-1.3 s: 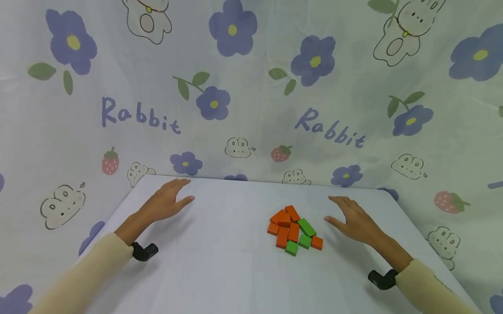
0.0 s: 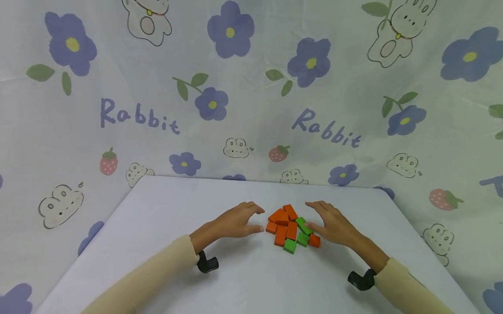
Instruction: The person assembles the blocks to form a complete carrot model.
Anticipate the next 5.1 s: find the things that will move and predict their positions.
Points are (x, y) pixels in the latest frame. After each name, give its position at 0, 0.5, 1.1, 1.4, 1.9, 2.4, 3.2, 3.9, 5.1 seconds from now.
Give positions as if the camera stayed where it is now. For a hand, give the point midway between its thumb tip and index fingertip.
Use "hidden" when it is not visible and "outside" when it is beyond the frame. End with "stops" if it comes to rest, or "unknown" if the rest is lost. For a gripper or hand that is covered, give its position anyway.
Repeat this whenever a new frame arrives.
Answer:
orange rectangular block: (281, 235) (281, 235) (282, 234) (281, 235) (283, 229) (246, 214) (216, 224) (217, 223) (221, 223)
left hand: (259, 223) (276, 236) (280, 240) (280, 240) (280, 232) (243, 217) (213, 227) stops
right hand: (302, 217) (296, 221) (291, 225) (291, 227) (292, 227) (291, 228) (290, 235) stops

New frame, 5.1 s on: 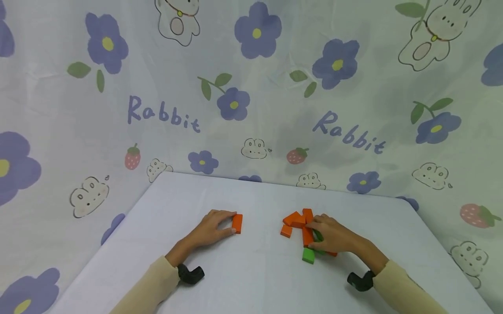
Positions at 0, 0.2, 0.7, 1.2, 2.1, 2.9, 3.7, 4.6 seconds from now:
orange rectangular block: (308, 236) (310, 236) (309, 224) (277, 219) (249, 220) stops
right hand: (305, 241) (306, 240) (305, 227) (272, 222) (243, 222) stops

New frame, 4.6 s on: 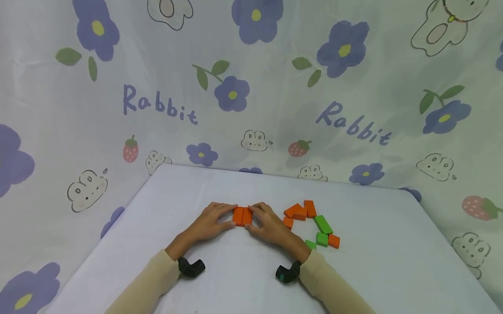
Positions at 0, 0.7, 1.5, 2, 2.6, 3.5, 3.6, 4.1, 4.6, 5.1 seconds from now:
orange rectangular block: (310, 208) (310, 208) (310, 208) (310, 209) (309, 208) (311, 194) (307, 195) (285, 202) (270, 206) (259, 211)
right hand: (241, 219) (244, 215) (309, 206) (306, 211) (305, 211) (305, 197) (301, 198) (278, 204) (264, 209) (255, 214)

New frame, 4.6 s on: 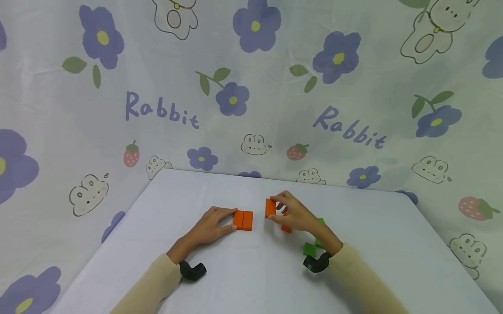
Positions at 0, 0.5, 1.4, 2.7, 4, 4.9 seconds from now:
orange rectangular block: (270, 208) (260, 213) (257, 221) (257, 220) stops
right hand: (264, 211) (255, 216) (251, 225) (251, 223) (280, 204) (286, 215)

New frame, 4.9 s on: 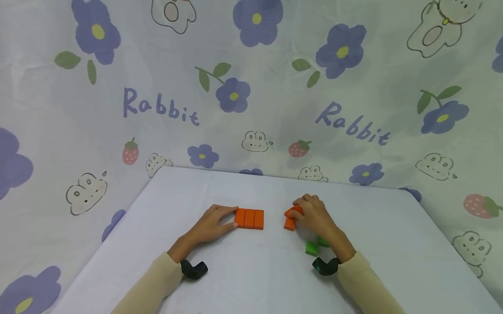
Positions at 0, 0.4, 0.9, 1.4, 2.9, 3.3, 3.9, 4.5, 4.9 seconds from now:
small orange square block: (290, 224) (289, 225) (288, 229) (279, 223) (244, 231) stops
right hand: (288, 213) (288, 228) (286, 234) (278, 227) (242, 236) (242, 237) (241, 235) (240, 235) (262, 223)

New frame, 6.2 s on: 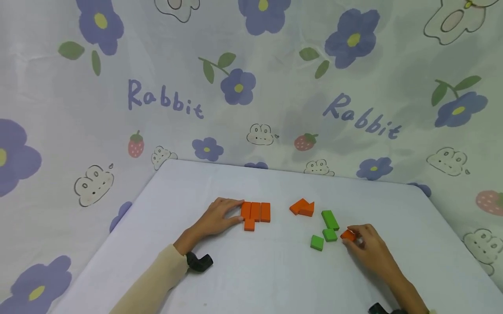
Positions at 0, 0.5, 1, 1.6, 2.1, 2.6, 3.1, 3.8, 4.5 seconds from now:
small orange square block: (349, 235) (353, 235) (353, 236) (341, 224) (308, 216) (270, 221) (262, 228) (260, 227) (260, 225)
right hand: (343, 238) (350, 241) (352, 242) (340, 230) (307, 221) (267, 224) (257, 230) stops

